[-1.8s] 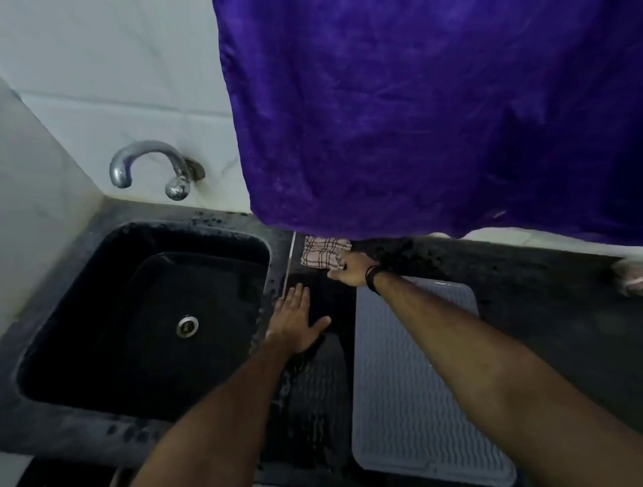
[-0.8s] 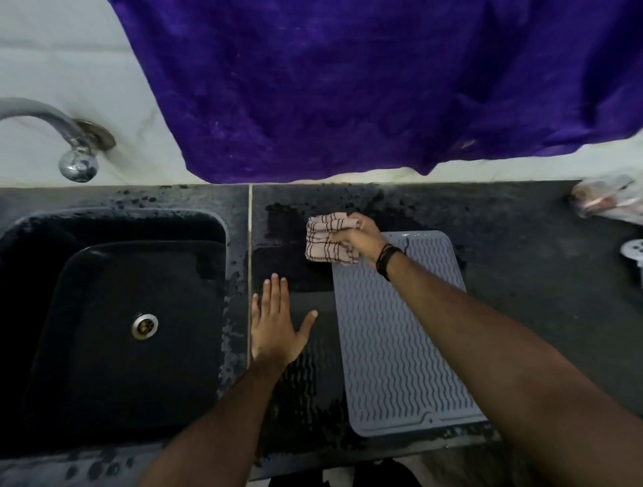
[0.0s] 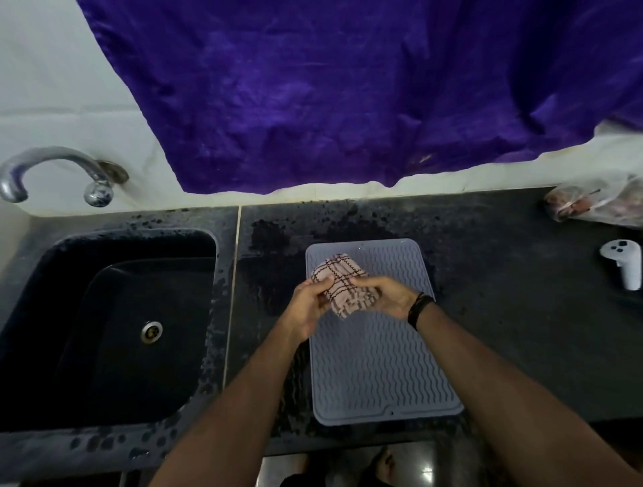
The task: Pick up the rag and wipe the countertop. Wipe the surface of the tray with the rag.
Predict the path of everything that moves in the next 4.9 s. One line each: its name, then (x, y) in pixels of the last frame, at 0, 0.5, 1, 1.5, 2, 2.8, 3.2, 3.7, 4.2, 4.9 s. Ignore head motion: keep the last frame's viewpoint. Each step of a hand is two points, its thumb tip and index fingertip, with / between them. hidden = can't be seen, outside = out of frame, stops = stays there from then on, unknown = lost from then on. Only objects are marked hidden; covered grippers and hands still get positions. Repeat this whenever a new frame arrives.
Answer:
pink plaid rag: (345, 284) (356, 275) (316, 252) (322, 267) (313, 273) (314, 282) (315, 284) (308, 260) (316, 285) (319, 297)
left hand: (336, 279)/(340, 274) (323, 270)/(317, 274) (306, 291)/(300, 269) stops
right hand: (348, 282)/(339, 283) (352, 277)/(348, 268) (327, 266)/(321, 243) (336, 276)/(323, 257) (329, 277)/(317, 262) (328, 287)/(314, 270) (328, 286)/(313, 267) (322, 264)/(310, 246) (329, 289)/(317, 274) (335, 305)/(319, 287)

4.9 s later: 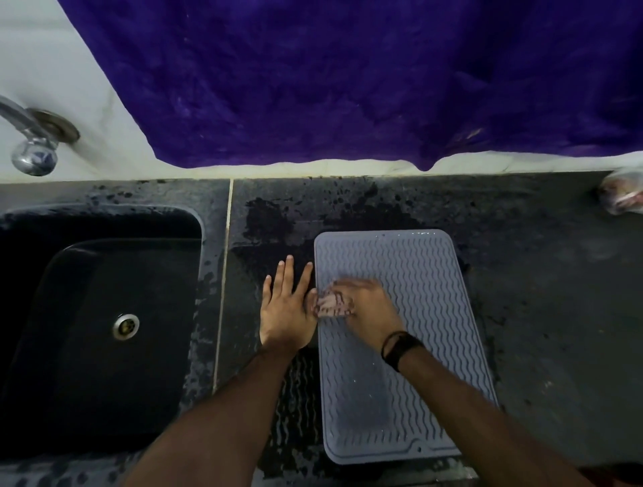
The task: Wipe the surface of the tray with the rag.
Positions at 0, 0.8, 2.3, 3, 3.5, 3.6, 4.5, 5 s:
pink plaid rag: (333, 303) (334, 288) (327, 312) (320, 259) (337, 350) (335, 324) (325, 353) (328, 402)
left hand: (310, 290)/(305, 264) (310, 289)/(304, 264) (311, 289)/(305, 262) (312, 288)/(304, 266) (311, 288)/(305, 263) (312, 290)/(304, 263) (316, 292)/(309, 265) (312, 329)/(301, 296)
right hand: (351, 312)/(331, 289) (351, 296)/(333, 268) (348, 324)/(329, 295) (340, 269)/(325, 245) (356, 353)/(332, 331) (351, 327)/(332, 304) (345, 367)/(330, 331) (346, 420)/(331, 383)

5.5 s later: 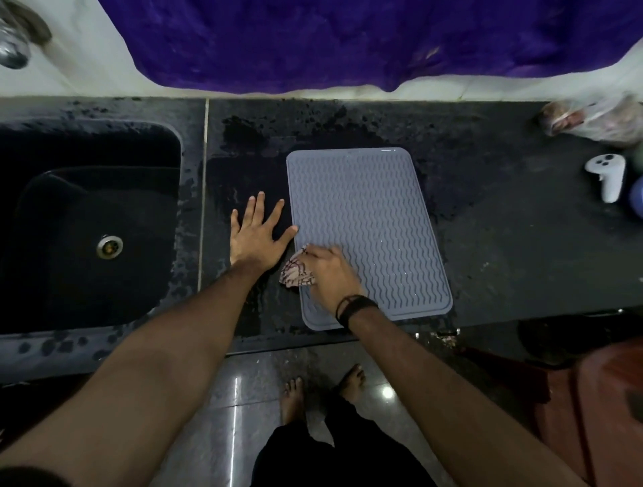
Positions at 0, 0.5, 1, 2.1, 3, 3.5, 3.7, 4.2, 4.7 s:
pink plaid rag: (295, 272) (300, 293) (315, 334) (309, 320) (331, 342) (324, 350) (325, 310) (334, 338) (320, 296)
right hand: (318, 280)/(301, 256) (320, 311)/(309, 280) (338, 341)/(318, 314) (335, 324)/(313, 300) (355, 344)/(330, 324) (347, 351)/(321, 332) (354, 318)/(330, 291) (359, 340)/(332, 317) (344, 304)/(323, 279)

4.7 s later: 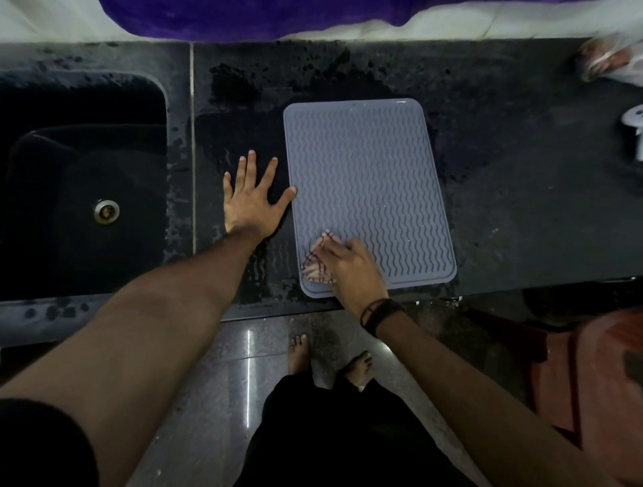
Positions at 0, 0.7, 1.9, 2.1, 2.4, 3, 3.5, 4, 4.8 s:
pink plaid rag: (318, 264) (317, 254) (302, 192) (309, 231) (308, 221) (315, 231) (309, 191) (298, 150) (304, 166)
left hand: (290, 188)/(270, 160) (291, 187)/(270, 159) (287, 189)/(265, 157) (290, 187)/(265, 157) (289, 186)/(264, 157) (289, 186)/(265, 155) (288, 185)/(264, 154) (289, 184)/(264, 154) (286, 173)/(267, 149)
right hand: (342, 273)/(321, 247) (336, 263)/(318, 238) (319, 202)/(307, 177) (325, 240)/(314, 214) (334, 238)/(314, 209) (336, 232)/(311, 211) (325, 196)/(307, 171) (316, 156)/(303, 134) (318, 166)/(304, 146)

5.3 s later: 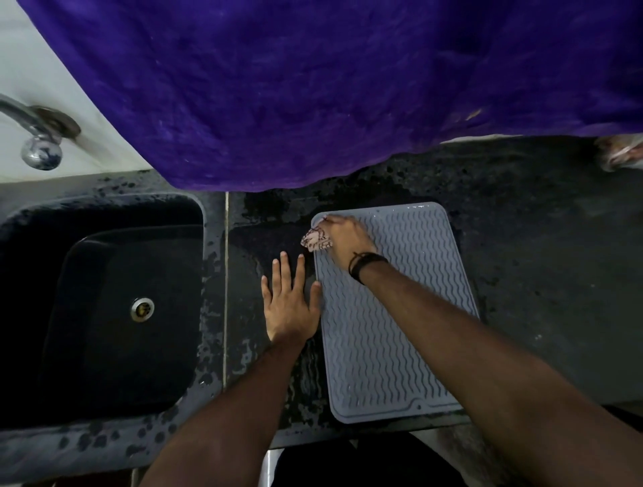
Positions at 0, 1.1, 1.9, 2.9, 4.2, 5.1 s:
pink plaid rag: (316, 239) (336, 280) (342, 290) (335, 279) (345, 371) (366, 419)
right hand: (333, 240)/(318, 220) (349, 279)/(332, 259) (359, 292)/(338, 272) (353, 286)/(336, 261) (367, 391)/(351, 354) (393, 425)/(368, 395)

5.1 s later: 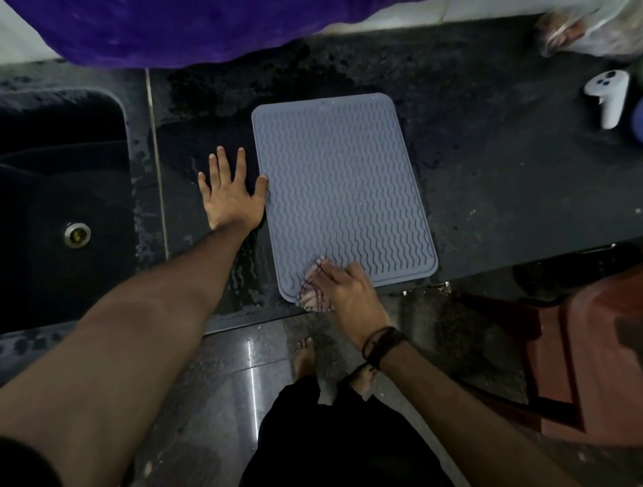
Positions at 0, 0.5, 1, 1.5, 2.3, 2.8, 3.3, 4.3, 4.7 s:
pink plaid rag: (314, 292) (308, 256) (309, 236) (324, 297) (308, 247) (299, 227) (289, 168) (272, 116) (290, 114)
right hand: (340, 294)/(315, 271) (330, 256)/(311, 234) (329, 251)/(311, 221) (349, 297)/(323, 273) (324, 247)/(302, 226) (316, 226)/(299, 204) (303, 172)/(290, 148) (296, 117)/(278, 99) (305, 117)/(302, 104)

